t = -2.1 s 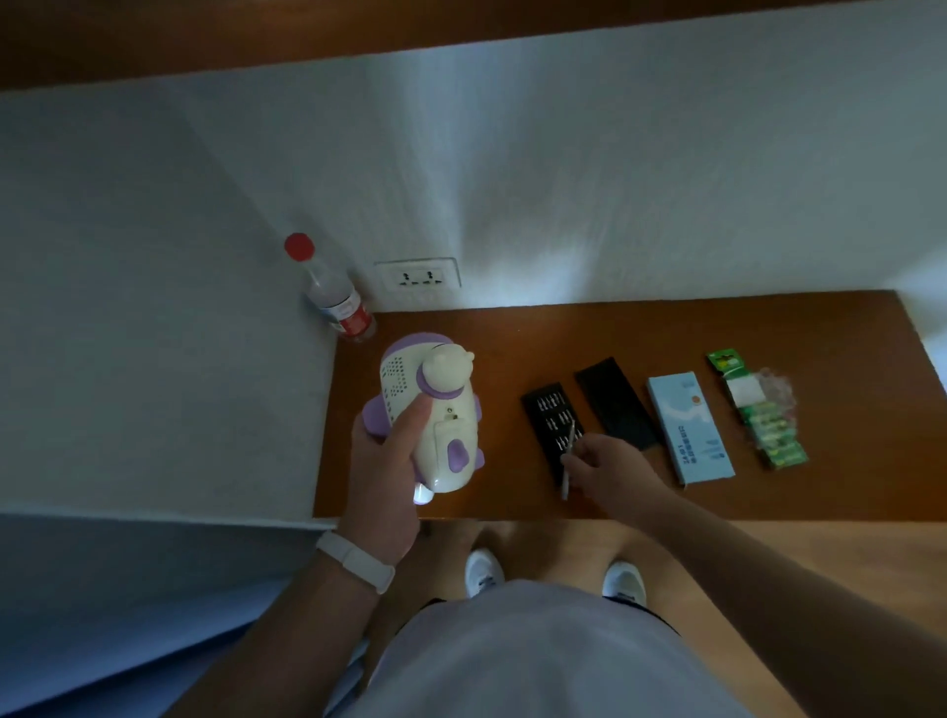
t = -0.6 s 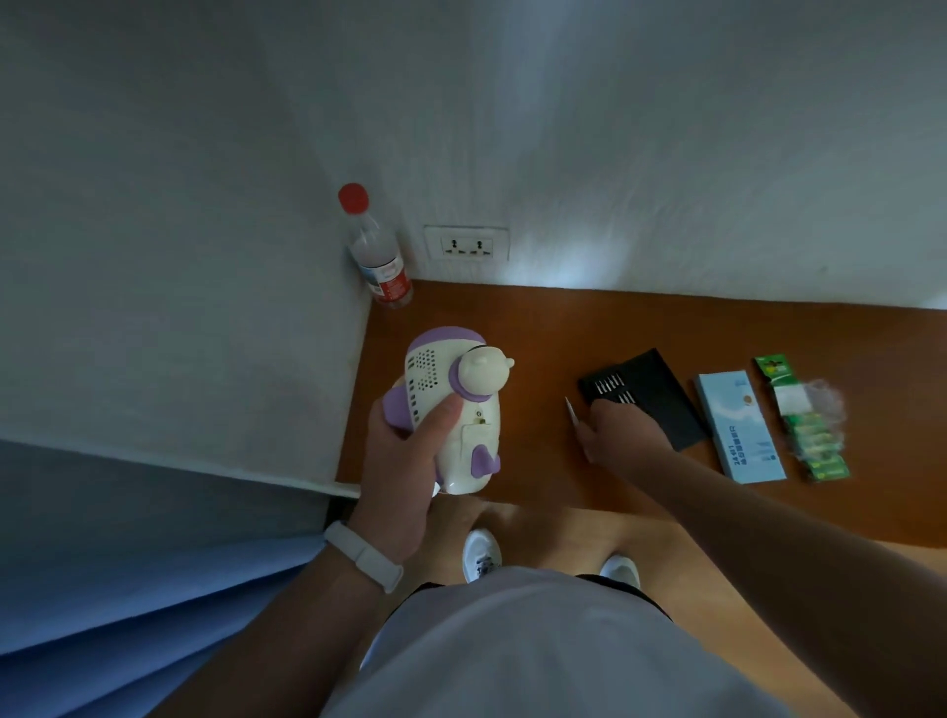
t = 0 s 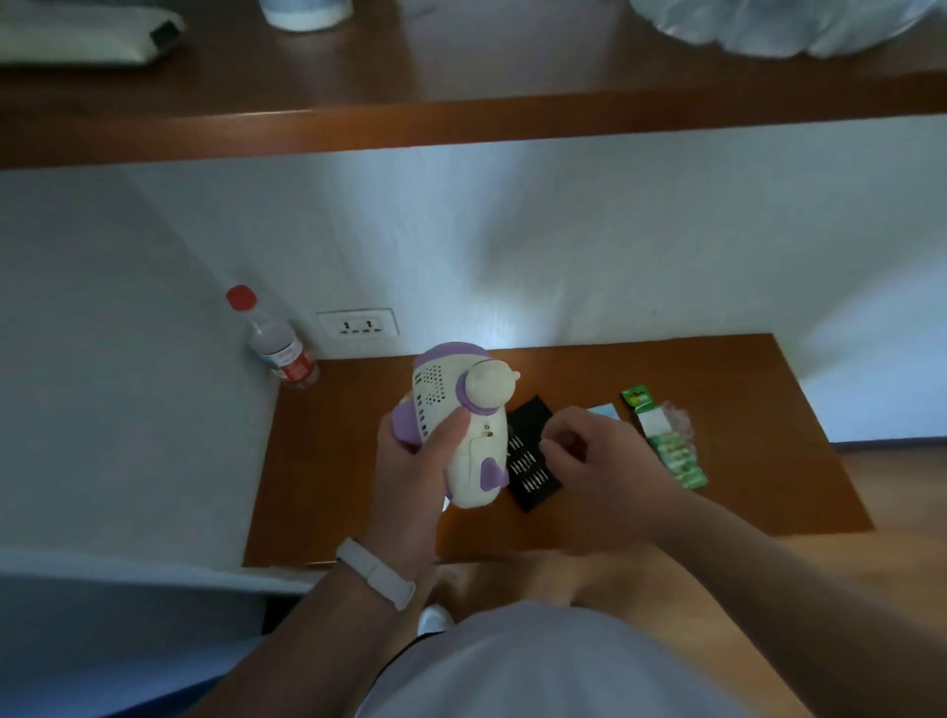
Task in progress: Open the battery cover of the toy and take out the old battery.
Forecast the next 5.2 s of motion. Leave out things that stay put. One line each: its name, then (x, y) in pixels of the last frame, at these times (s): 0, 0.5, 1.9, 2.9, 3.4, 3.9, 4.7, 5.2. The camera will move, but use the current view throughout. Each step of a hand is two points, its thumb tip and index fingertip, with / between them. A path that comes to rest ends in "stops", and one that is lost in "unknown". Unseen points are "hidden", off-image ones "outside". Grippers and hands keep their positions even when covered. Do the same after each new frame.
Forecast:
white and purple toy bubble gun: (459, 422) (564, 399) (508, 399) (460, 388) (438, 421) (508, 399) (751, 329) (813, 348)
tiny screw: (487, 429) (606, 415) hidden hidden (549, 437) hidden hidden hidden
white battery cover with purple fin: (490, 468) (602, 456) hidden (481, 423) (459, 455) (534, 443) (784, 419) (847, 452)
left hand: (474, 408)/(440, 395) (594, 399)/(527, 364) (528, 392)/(477, 376) (466, 373)/(461, 372) (437, 406)/(428, 406) (526, 397)/(487, 380) (796, 353)/(694, 293) (871, 398)/(746, 296)
right hand: (541, 444)/(546, 454) (614, 423)/(609, 412) (545, 406)/(548, 412) (567, 412)/(569, 420) (551, 436)/(553, 439) (590, 431)/(586, 437) (790, 382)/(778, 308) (854, 389)/(819, 308)

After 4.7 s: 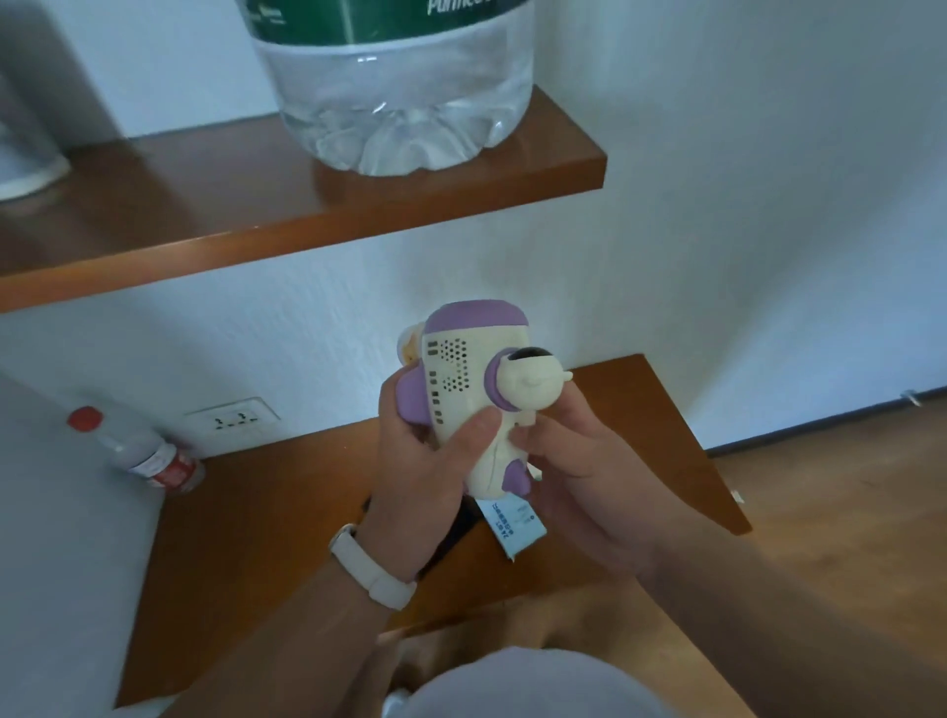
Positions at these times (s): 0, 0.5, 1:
white and purple toy bubble gun: (473, 392) (514, 405) (532, 423)
white battery cover with purple fin: (515, 471) (554, 497) (575, 509)
left hand: (494, 413)/(440, 362) (549, 447)/(464, 363) (572, 451)/(497, 393)
right hand: (503, 438)/(499, 368) (543, 439)/(530, 363) (553, 449)/(544, 396)

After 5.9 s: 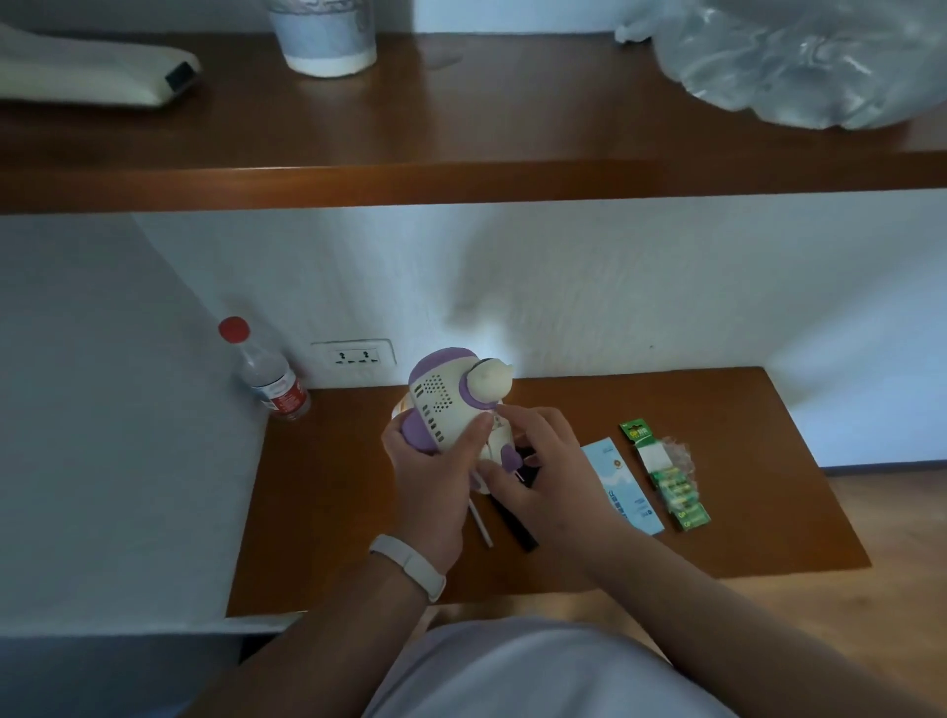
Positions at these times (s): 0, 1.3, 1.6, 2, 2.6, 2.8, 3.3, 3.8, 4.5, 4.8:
white and purple toy bubble gun: (457, 410) (354, 468) (352, 463) (332, 468) (279, 493) (269, 501) (298, 502) (431, 450) (670, 427) (717, 418)
white battery cover with purple fin: (506, 450) (396, 499) (397, 490) (421, 493) (412, 508) (416, 505) (420, 503) hidden hidden hidden
bunch of green AA batteries: hidden hidden hidden (364, 498) (310, 521) (300, 529) (328, 534) (455, 496) (683, 500) (690, 492)
left hand: (495, 415)/(421, 401) (386, 477)/(323, 461) (382, 472)/(322, 456) (341, 475)/(307, 457) (282, 496)/(263, 483) (272, 507)/(252, 493) (304, 509)/(283, 490) (451, 468)/(402, 415) (692, 470)/(634, 370) (743, 459)/(684, 354)
right hand: (490, 447)/(496, 404) (385, 514)/(386, 477) (385, 506)/(396, 475) (426, 479)/(417, 477) (407, 496)/(408, 507) (408, 492)/(409, 504) (436, 491)/(440, 484) (510, 467)/(477, 474) (674, 442)/(615, 431) (710, 429)/(657, 410)

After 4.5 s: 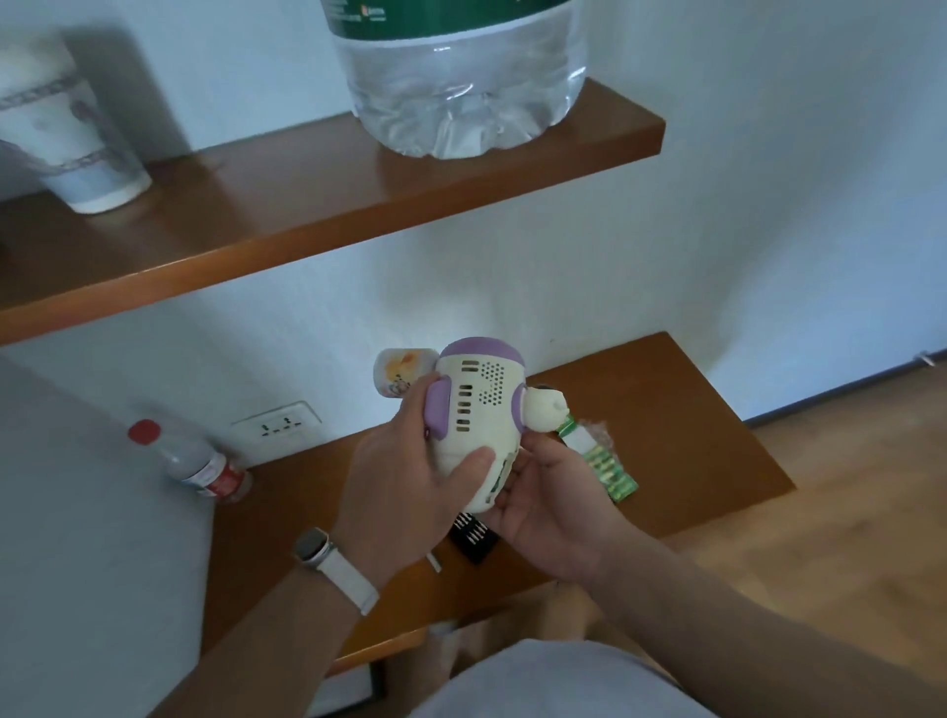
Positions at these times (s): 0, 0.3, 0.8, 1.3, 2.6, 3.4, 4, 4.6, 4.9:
white and purple toy bubble gun: (479, 415) (519, 395) (556, 379) (554, 380) (571, 358) (545, 365) (484, 366) (415, 386) (379, 423)
bunch of green AA batteries: (503, 474) (529, 465) (561, 455) (574, 455) (558, 453) (543, 458) (511, 451) (482, 448) (460, 459)
left hand: (495, 446)/(447, 373) (536, 425)/(482, 349) (576, 409)/(518, 351) (572, 402)/(504, 344) (570, 407)/(535, 348) (554, 407)/(499, 351) (500, 408)/(441, 356) (436, 401)/(378, 370) (381, 434)/(353, 409)
right hand: (508, 425)/(463, 430) (536, 405)/(493, 402) (548, 401)/(521, 397) (555, 412)/(531, 407) (533, 384)/(512, 382) (518, 395)/(496, 391) (487, 419)/(472, 422) (455, 418)/(450, 427) (440, 421)/(442, 436)

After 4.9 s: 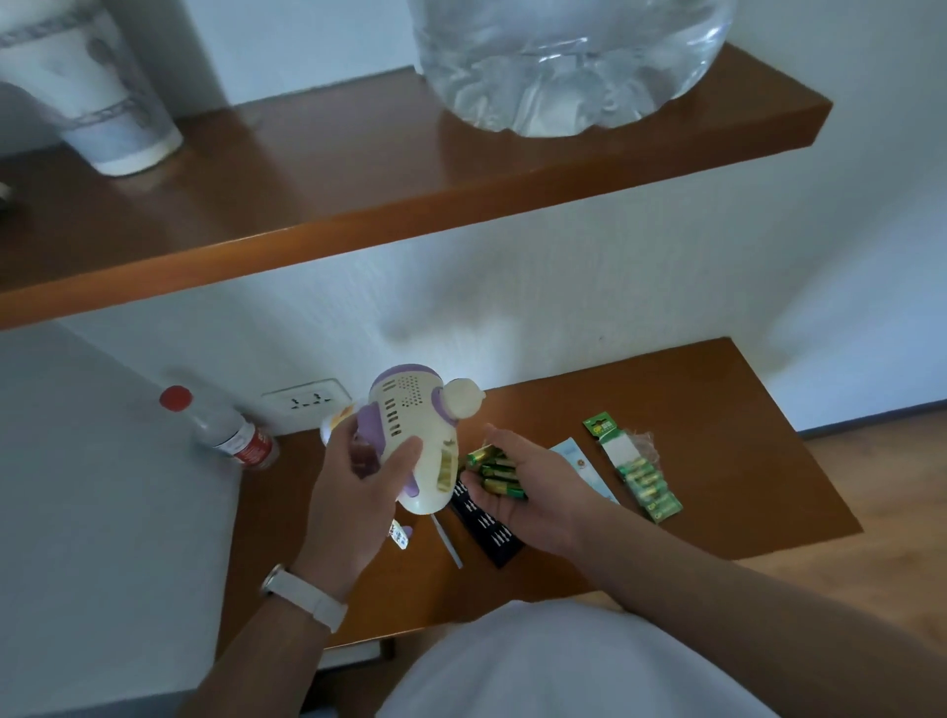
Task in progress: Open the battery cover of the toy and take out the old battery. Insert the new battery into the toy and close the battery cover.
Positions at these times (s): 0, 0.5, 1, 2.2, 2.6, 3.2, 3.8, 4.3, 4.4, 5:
white and purple toy bubble gun: (413, 432) (335, 478) (296, 518) (295, 542) stops
bunch of green AA batteries: (496, 474) (418, 518) (351, 557) (354, 573) (357, 571) (393, 569) (589, 536) (729, 513) (741, 510) (778, 515)
light blue cardboard box: (583, 468) (583, 468) (583, 468) (583, 468) (583, 468) (583, 468) (583, 468) (583, 468) (583, 468) (593, 492)
left hand: (414, 444)/(385, 409) (317, 481)/(319, 461) (274, 535)/(297, 506) (292, 565)/(294, 534) (294, 563)/(289, 535) (275, 568)/(253, 528) (526, 534)/(518, 490) (598, 480)/(565, 458) (601, 474)/(567, 456) (599, 455)/(560, 437)
right hand: (478, 430)/(477, 445) (387, 488)/(385, 497) (333, 517)/(330, 535) (336, 548)/(325, 548) (343, 549)/(334, 548) (377, 546)/(368, 542) (569, 507)/(559, 502) (706, 488)/(699, 483) (720, 485)/(714, 480) (758, 491)/(746, 483)

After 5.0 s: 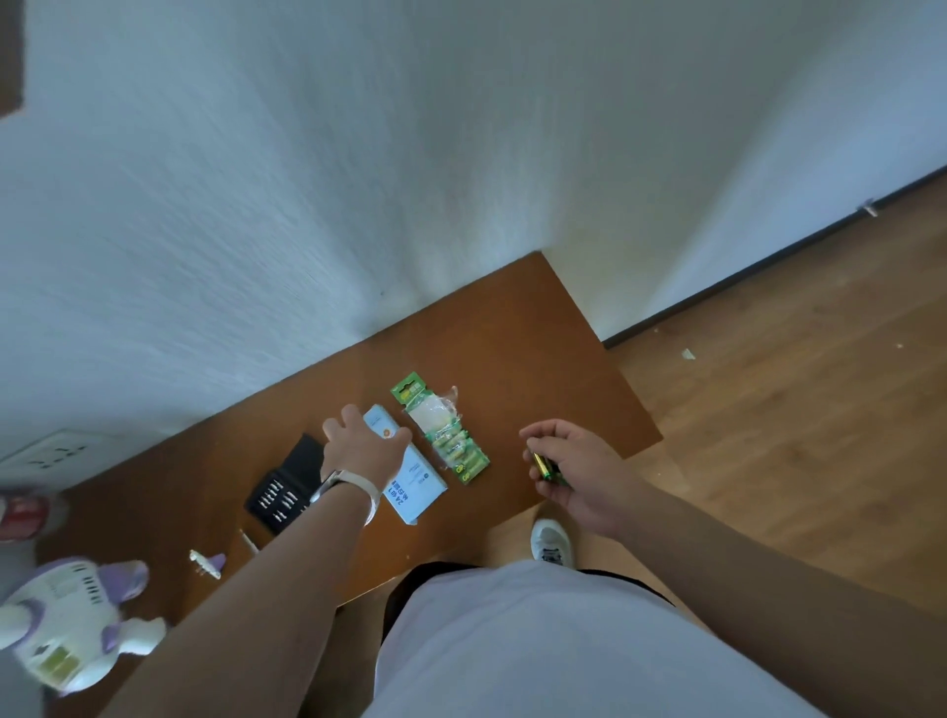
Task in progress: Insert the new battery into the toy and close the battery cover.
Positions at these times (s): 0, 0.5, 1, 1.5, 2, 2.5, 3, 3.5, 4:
bunch of green AA batteries: (547, 468) (461, 465) (309, 469) (259, 496) (251, 479) (274, 468) (294, 464) (312, 472) (321, 464)
light blue cardboard box: (405, 466) (365, 427) (231, 516) (194, 540) (187, 529) (237, 517) (265, 508) (278, 508) (293, 501)
left hand: (399, 429)/(359, 418) (339, 394)/(313, 372) (181, 504)/(168, 424) (102, 553)/(136, 456) (100, 524)/(91, 472) (171, 494)/(185, 487) (206, 498)/(195, 495) (231, 505)/(203, 518) (228, 482)/(226, 469)
right hand: (530, 446)/(518, 440) (432, 444)/(429, 447) (241, 459)/(262, 462) (181, 491)/(199, 482) (207, 500)/(205, 482) (239, 499)/(235, 483) (258, 492)/(259, 480) (275, 499)/(275, 479) (283, 484)/(290, 475)

